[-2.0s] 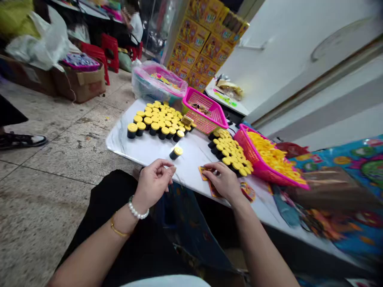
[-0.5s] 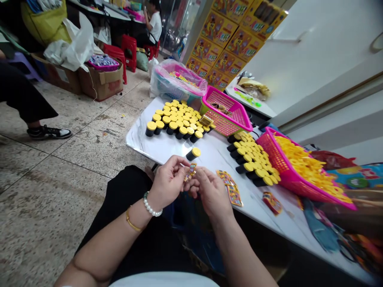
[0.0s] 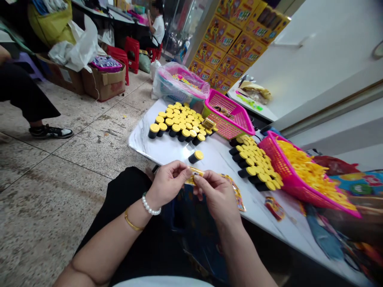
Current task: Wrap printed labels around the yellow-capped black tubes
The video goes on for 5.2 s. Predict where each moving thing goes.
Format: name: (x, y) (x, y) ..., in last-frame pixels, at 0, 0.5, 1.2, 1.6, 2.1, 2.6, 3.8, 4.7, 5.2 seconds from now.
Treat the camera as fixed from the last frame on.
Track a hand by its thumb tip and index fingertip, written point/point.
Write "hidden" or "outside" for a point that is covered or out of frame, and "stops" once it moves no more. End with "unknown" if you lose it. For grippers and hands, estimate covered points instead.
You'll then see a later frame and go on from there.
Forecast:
yellow-capped black tube: (196, 157) (196, 157) (196, 157) (196, 157) (196, 157) (196, 157) (196, 157) (200, 172) (206, 166)
printed label sleeve: (194, 176) (198, 182) (198, 173) (197, 175) (191, 174) (192, 171) (184, 165) (184, 168) (184, 163)
left hand: (195, 167)/(189, 171) (185, 157)/(182, 176) (195, 168)/(188, 172) (193, 165)/(188, 174) (191, 169)/(181, 161) (189, 167)/(184, 169) (182, 160)/(177, 166) (185, 158)/(179, 165) (185, 158)/(181, 167)
right hand: (192, 174)/(197, 183) (208, 182)/(200, 180) (198, 172)/(194, 185) (199, 174)/(195, 190) (192, 175)/(194, 193) (194, 173)/(193, 190) (193, 157)/(193, 148) (207, 170)/(200, 164) (216, 161)/(200, 160)

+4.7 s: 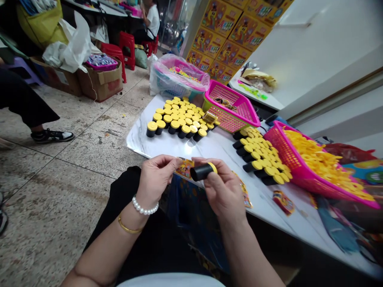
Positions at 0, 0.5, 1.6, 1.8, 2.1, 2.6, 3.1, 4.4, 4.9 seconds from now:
yellow-capped black tube: (203, 171) (208, 165) (193, 171) (196, 171) (191, 171) (193, 172) (197, 178) hidden hidden
printed label sleeve: (185, 168) (185, 163) (186, 170) (191, 170) (187, 170) (189, 171) (192, 175) hidden hidden
printed label sleeve: hidden hidden hidden hidden hidden hidden hidden (230, 177) (200, 169)
left hand: (185, 158)/(180, 166) (185, 158)/(182, 167) (203, 173)/(194, 162) (194, 166)/(188, 164) (200, 171)/(195, 166) (200, 174)/(198, 167) (200, 167)/(195, 174) (212, 176)/(204, 177) (201, 170)/(196, 173)
right hand: (210, 170)/(202, 163) (219, 159)/(202, 159) (197, 178)/(199, 163) (198, 178)/(198, 162) (195, 179)/(197, 168) (196, 180)/(199, 169) (204, 177)/(196, 166) (232, 173)/(234, 179) (203, 172)/(204, 164)

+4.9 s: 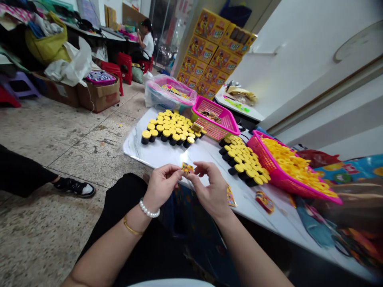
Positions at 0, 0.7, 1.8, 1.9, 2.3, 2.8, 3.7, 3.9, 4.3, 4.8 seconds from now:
yellow-capped black tube: (189, 142) (189, 142) (188, 161) (188, 159) (186, 163) (183, 164) (176, 171) (176, 173) (182, 172) (184, 180)
printed label sleeve: (187, 169) (180, 166) (172, 162) (172, 161) (171, 163) (171, 163) (171, 169) (171, 171) (179, 171) (180, 177)
left hand: (187, 169)/(184, 174) (177, 166)/(178, 166) (172, 159)/(167, 164) (173, 159)/(167, 165) (171, 158)/(168, 164) (171, 156)/(170, 163) (183, 168)/(180, 170) (182, 166)/(183, 171) (188, 172)/(187, 167) (181, 161)/(180, 176)
right hand: (189, 172)/(191, 165) (185, 164)/(185, 179) (191, 159)/(188, 156) (190, 158)/(188, 155) (187, 167)/(191, 158) (183, 166)/(187, 160) (178, 177)/(179, 165) (179, 178)/(179, 167) (183, 178)/(187, 165) (185, 184)/(183, 172)

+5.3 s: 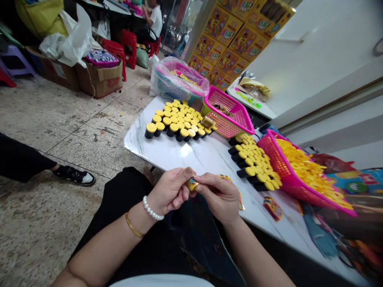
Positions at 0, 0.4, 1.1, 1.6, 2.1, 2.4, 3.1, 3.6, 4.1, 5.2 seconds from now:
yellow-capped black tube: (150, 131) (150, 131) (150, 131) (150, 131) (150, 131) (150, 131) (150, 131) (150, 131) (149, 129) (181, 163)
printed label sleeve: hidden (232, 180) (227, 177) (190, 171) (181, 164) (182, 164) (179, 163) (175, 162) (144, 165) (175, 163)
printed label sleeve: hidden hidden hidden (190, 178) (192, 176) hidden hidden hidden (196, 162) (196, 162)
left hand: (196, 166)/(195, 183) (195, 166)/(192, 170) (205, 176)/(197, 180) (188, 167)/(185, 170) (182, 161)/(177, 167) (178, 161)/(176, 167) (172, 159)/(170, 163) (164, 158)/(160, 160) (143, 160)/(139, 161) (172, 157)/(162, 161)
right hand: (196, 186)/(196, 179) (242, 144)/(239, 142) (228, 177)/(226, 175) (195, 166)/(194, 177) (195, 161)/(200, 180) (194, 158)/(190, 161) (187, 158)/(187, 175) (179, 157)/(180, 175) (151, 130)/(146, 120) (181, 167)/(187, 160)

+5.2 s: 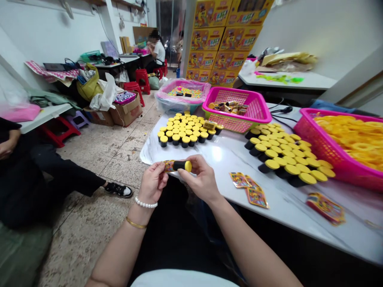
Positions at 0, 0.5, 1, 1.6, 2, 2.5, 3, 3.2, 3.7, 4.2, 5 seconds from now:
yellow-capped black tube: (182, 166) (178, 172) (190, 168) (179, 176) (174, 178) (180, 180) (178, 185) (180, 183) (198, 188) (219, 176) (217, 174)
printed label sleeve: (168, 166) (165, 172) (168, 174) (168, 174) (161, 178) (170, 181) (172, 187) (175, 184) (194, 188) hidden hidden
left hand: (169, 162)/(166, 166) (165, 164)/(161, 172) (163, 167)/(160, 174) (167, 169)/(164, 174) (168, 179)/(167, 175) (182, 182)/(183, 179) (174, 189)/(182, 185) (181, 186)/(188, 180) (209, 196)/(208, 182) (222, 182)/(222, 180) (225, 179)/(222, 172)
right hand: (179, 168)/(185, 163) (175, 174)/(180, 170) (186, 169)/(189, 166) (175, 178)/(181, 173) (174, 184)/(176, 171) (181, 186)/(179, 172) (181, 182)/(175, 173) (187, 183)/(178, 171) (206, 189)/(203, 180) (214, 172)/(220, 173) (215, 170)/(221, 171)

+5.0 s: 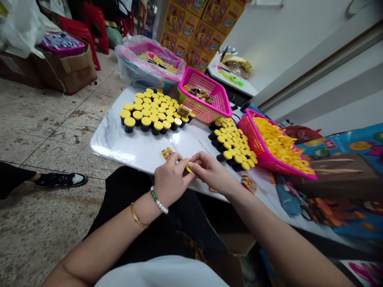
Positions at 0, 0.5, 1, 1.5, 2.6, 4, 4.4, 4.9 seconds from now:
yellow-capped black tube: (187, 167) (188, 172) (187, 170) (187, 168) (180, 193) (160, 199) (161, 190) (158, 191)
printed label sleeve: hidden hidden hidden hidden (177, 191) (156, 197) (158, 190) (155, 191)
left hand: (195, 172)/(191, 165) (191, 175)/(188, 170) (187, 172)/(183, 168) (191, 177)/(185, 169) (186, 198)/(183, 185) (161, 201)/(158, 188) (169, 198)/(167, 189) (164, 193)/(164, 185)
right hand: (187, 164)/(192, 164) (209, 132)/(197, 143) (177, 132)/(181, 138) (194, 145)/(194, 146) (184, 203)/(186, 190) (167, 207)/(164, 200) (165, 202)/(167, 189) (161, 200)/(164, 189)

